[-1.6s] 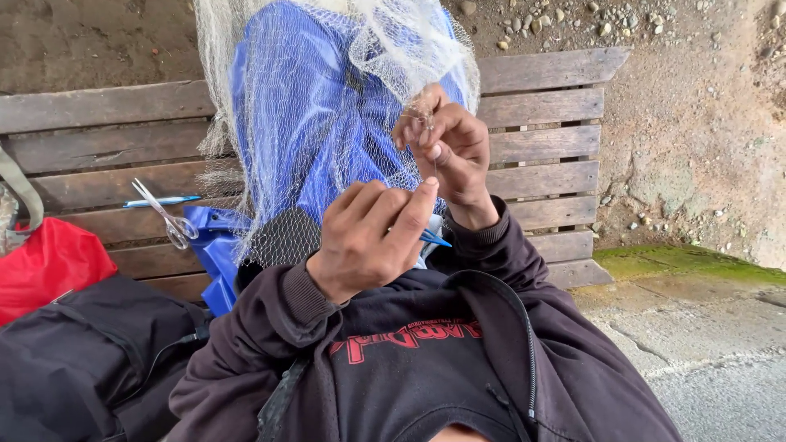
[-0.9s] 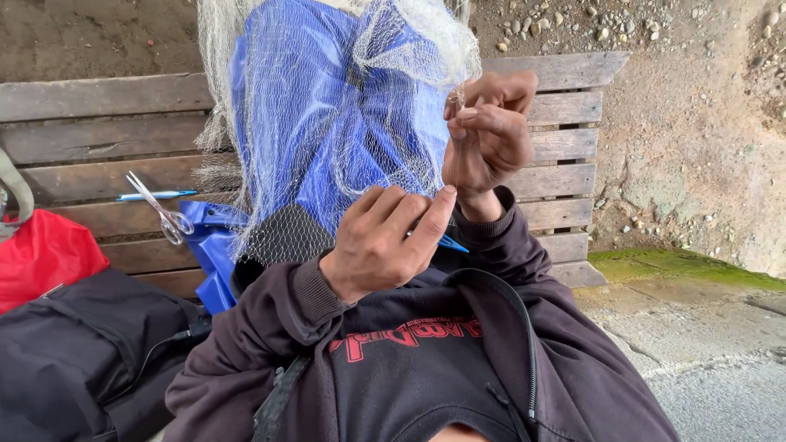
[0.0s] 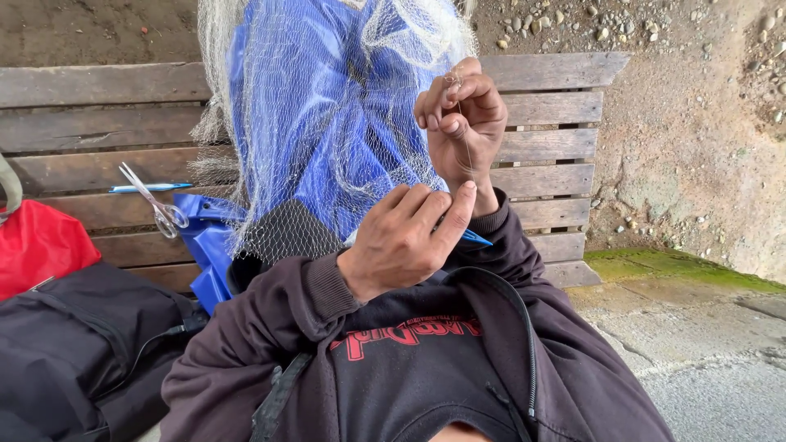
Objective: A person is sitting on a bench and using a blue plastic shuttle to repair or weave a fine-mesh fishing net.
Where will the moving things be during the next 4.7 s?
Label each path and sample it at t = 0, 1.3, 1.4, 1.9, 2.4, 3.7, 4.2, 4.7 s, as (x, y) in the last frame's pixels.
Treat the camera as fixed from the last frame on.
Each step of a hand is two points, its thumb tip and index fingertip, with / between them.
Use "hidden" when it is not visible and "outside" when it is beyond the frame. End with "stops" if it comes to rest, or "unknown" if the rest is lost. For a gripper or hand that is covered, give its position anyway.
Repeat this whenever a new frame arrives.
blue plastic netting shuttle: (452, 231) (392, 215) (402, 219) (324, 125) (244, 67) (486, 102) (421, 175) (361, 91)
white fine-mesh fishing net: (350, 98) (352, 101) (353, 101) (375, 104) (383, 99) (352, 93) (381, 35) (374, 50)
left hand: (454, 205)/(472, 184) (409, 211)/(424, 186) (409, 209)/(427, 183) (332, 143)/(362, 88) (263, 48)/(269, 21) (524, 106)/(541, 111) (438, 173)/(443, 166) (447, 113)/(445, 116)
right hand: (450, 117)/(451, 103) (466, 103)/(457, 95) (466, 103)/(457, 97) (461, 122)/(459, 121) (488, 116)/(483, 117) (461, 103)/(458, 104) (432, 88)/(430, 91) (455, 82)/(457, 80)

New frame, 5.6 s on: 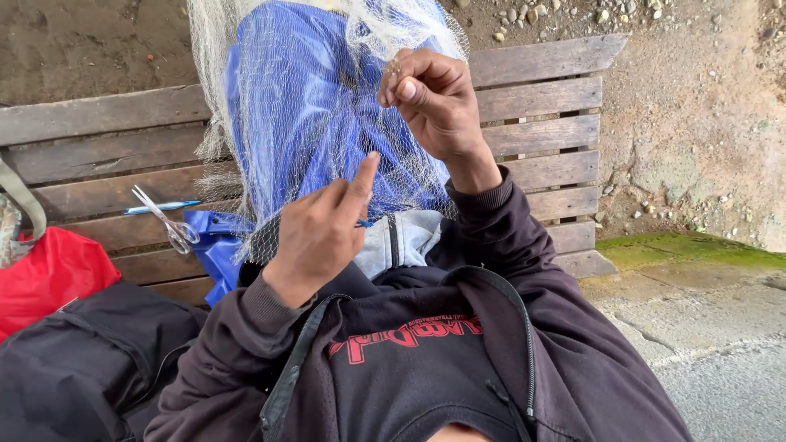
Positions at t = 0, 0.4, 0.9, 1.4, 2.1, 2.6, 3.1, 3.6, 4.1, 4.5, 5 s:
blue plastic netting shuttle: (344, 219) (334, 206) (342, 195) (353, 208) (247, 151) (388, 108) (392, 95) (388, 110) (384, 109) (394, 112) (453, 191)
white fine-mesh fishing net: (334, 104) (334, 106) (333, 105) (335, 104) (342, 106) (378, 43) (376, 37) (365, 53) (357, 46) (347, 57) (337, 100)
left hand: (346, 208)/(372, 157) (357, 181)/(387, 157) (365, 174)/(386, 151) (379, 195)/(412, 173) (272, 125)/(293, 96) (388, 91)/(398, 100) (393, 75)/(399, 85) (399, 92)/(407, 95) (397, 83)/(391, 105) (412, 94)/(413, 101) (478, 185)/(475, 187)
right hand: (402, 88)/(399, 88) (388, 102)/(388, 105) (396, 98)/(396, 102) (412, 99)/(401, 95) (466, 92)/(456, 101) (460, 107)/(449, 108) (457, 114)/(442, 116) (458, 119)/(444, 119) (455, 121)/(440, 121) (447, 125)/(438, 128) (432, 100)/(423, 98)

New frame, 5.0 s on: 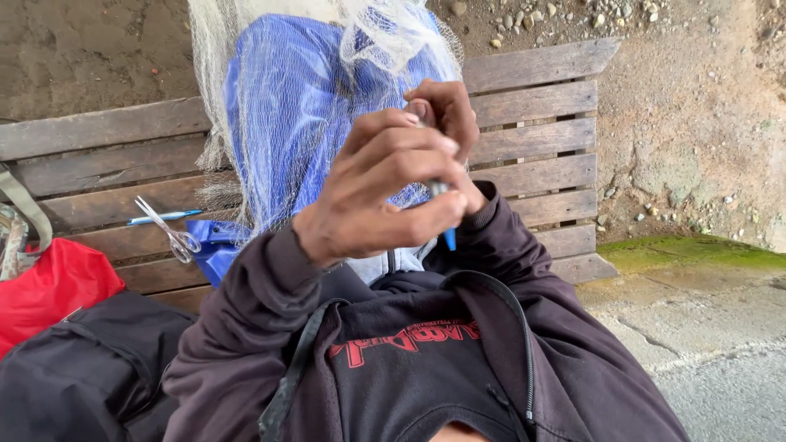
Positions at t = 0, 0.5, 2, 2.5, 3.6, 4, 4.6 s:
blue plastic netting shuttle: (438, 190) (343, 148) (335, 214) (331, 203) (313, 131) (388, 116) (411, 117)
white fine-mesh fishing net: (325, 104) (331, 94) (327, 111) (327, 112) (344, 109) (339, 60) (325, 79)
left hand: (463, 184)/(459, 186) (416, 149)/(432, 139) (365, 193)/(389, 169) (367, 188)/(382, 164) (324, 142)/(321, 119) (390, 117)/(379, 116) (397, 138)/(416, 104)
right hand: (419, 102)/(411, 100) (418, 82)/(410, 87) (388, 98)/(384, 98) (388, 106)/(382, 108) (460, 106)/(438, 108) (472, 105)/(444, 111) (456, 113)/(458, 112)

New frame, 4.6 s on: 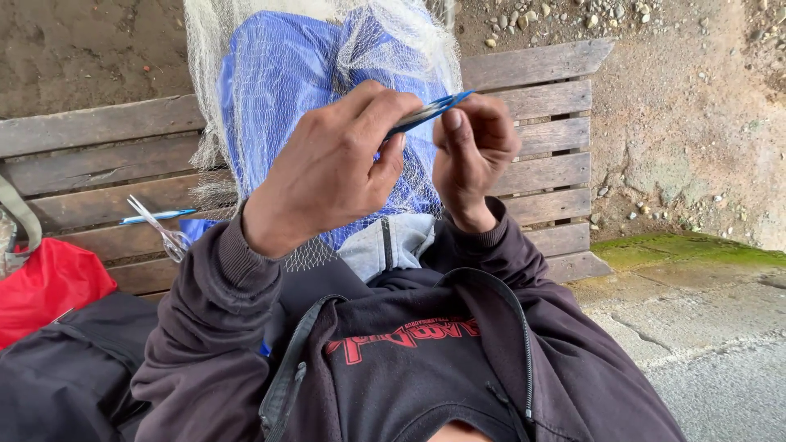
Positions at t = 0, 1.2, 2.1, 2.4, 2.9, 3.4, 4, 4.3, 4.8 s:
blue plastic netting shuttle: (411, 118) (460, 96) hidden hidden (482, 100) (376, 213) (364, 134) (355, 119) (355, 95)
white fine-mesh fishing net: (325, 80) (306, 108) (264, 71) (265, 66) (302, 92) (323, 105) (305, 87) (302, 91) (308, 84)
left hand: (398, 138)/(416, 105) (434, 111)/(422, 101) unknown
right hand: (455, 115)/(457, 114) (453, 115)/(459, 135) (465, 84)/(452, 96) (460, 70)/(447, 77) (446, 85)/(431, 80) (423, 97)/(425, 95) (443, 87)/(441, 87) (424, 100)/(429, 98) (435, 114)/(439, 109)

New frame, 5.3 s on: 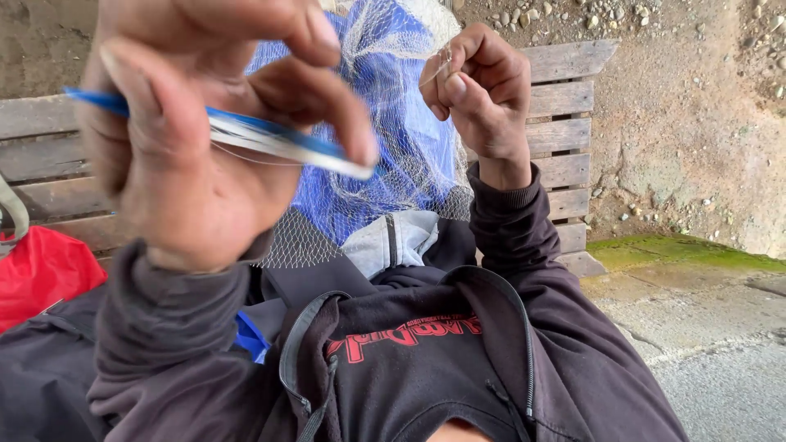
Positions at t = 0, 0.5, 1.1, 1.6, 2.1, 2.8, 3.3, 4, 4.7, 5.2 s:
blue plastic netting shuttle: (227, 129) (304, 229) (320, 200) (316, 188) hidden hidden (351, 242) (363, 237) (264, 182) (285, 42)
white fine-mesh fishing net: (387, 104) (338, 108) (335, 109) (338, 113) (310, 108) (331, 102) (354, 103) (356, 103) (356, 106) (387, 132)
left hand: (176, 83)/(302, 34) (343, 212)/(372, 190) (367, 202)/(382, 190) (362, 197)/(369, 193) (334, 190)/(366, 173) (342, 184)/(368, 167) (382, 225)/(410, 213) (396, 221)/(419, 202) (290, 179)/(307, 160) (358, 26)/(359, 29)
right hand: (452, 78)/(452, 75) (442, 82)/(448, 80) (402, 119)/(410, 119) (388, 129)/(395, 131) outside/(313, 67) (482, 49)/outside (443, 102)/(560, 22) (457, 57)/(441, 50) (414, 91)/(391, 102) (408, 99)/(387, 107)

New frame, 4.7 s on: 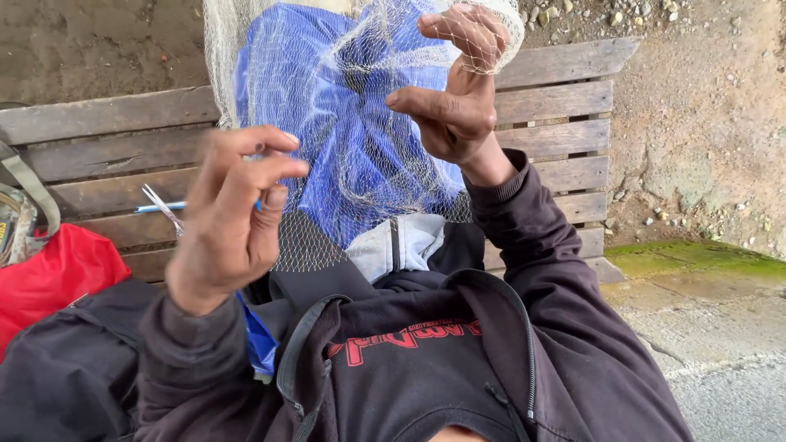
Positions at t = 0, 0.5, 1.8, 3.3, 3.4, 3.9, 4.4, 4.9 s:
blue plastic netting shuttle: (255, 184) (268, 47) (352, 70) hidden (472, 110) (350, 150) (402, 215) (398, 229)
white fine-mesh fishing net: (350, 108) (384, 134) (358, 194) (280, 87) (324, 86) (334, 86) (338, 109) (340, 108)
left hand: (280, 181)/(299, 162) (341, 28)/(343, 32) (417, 108)/(426, 74) unknown
right hand: (408, 92)/(385, 104) (406, 100)/(383, 108) (417, 112)/(384, 107) (418, 74)/(418, 81) (414, 57)/(412, 66) (404, 90)/(397, 89) (437, 122)/(433, 121) (448, 119)/(451, 111)

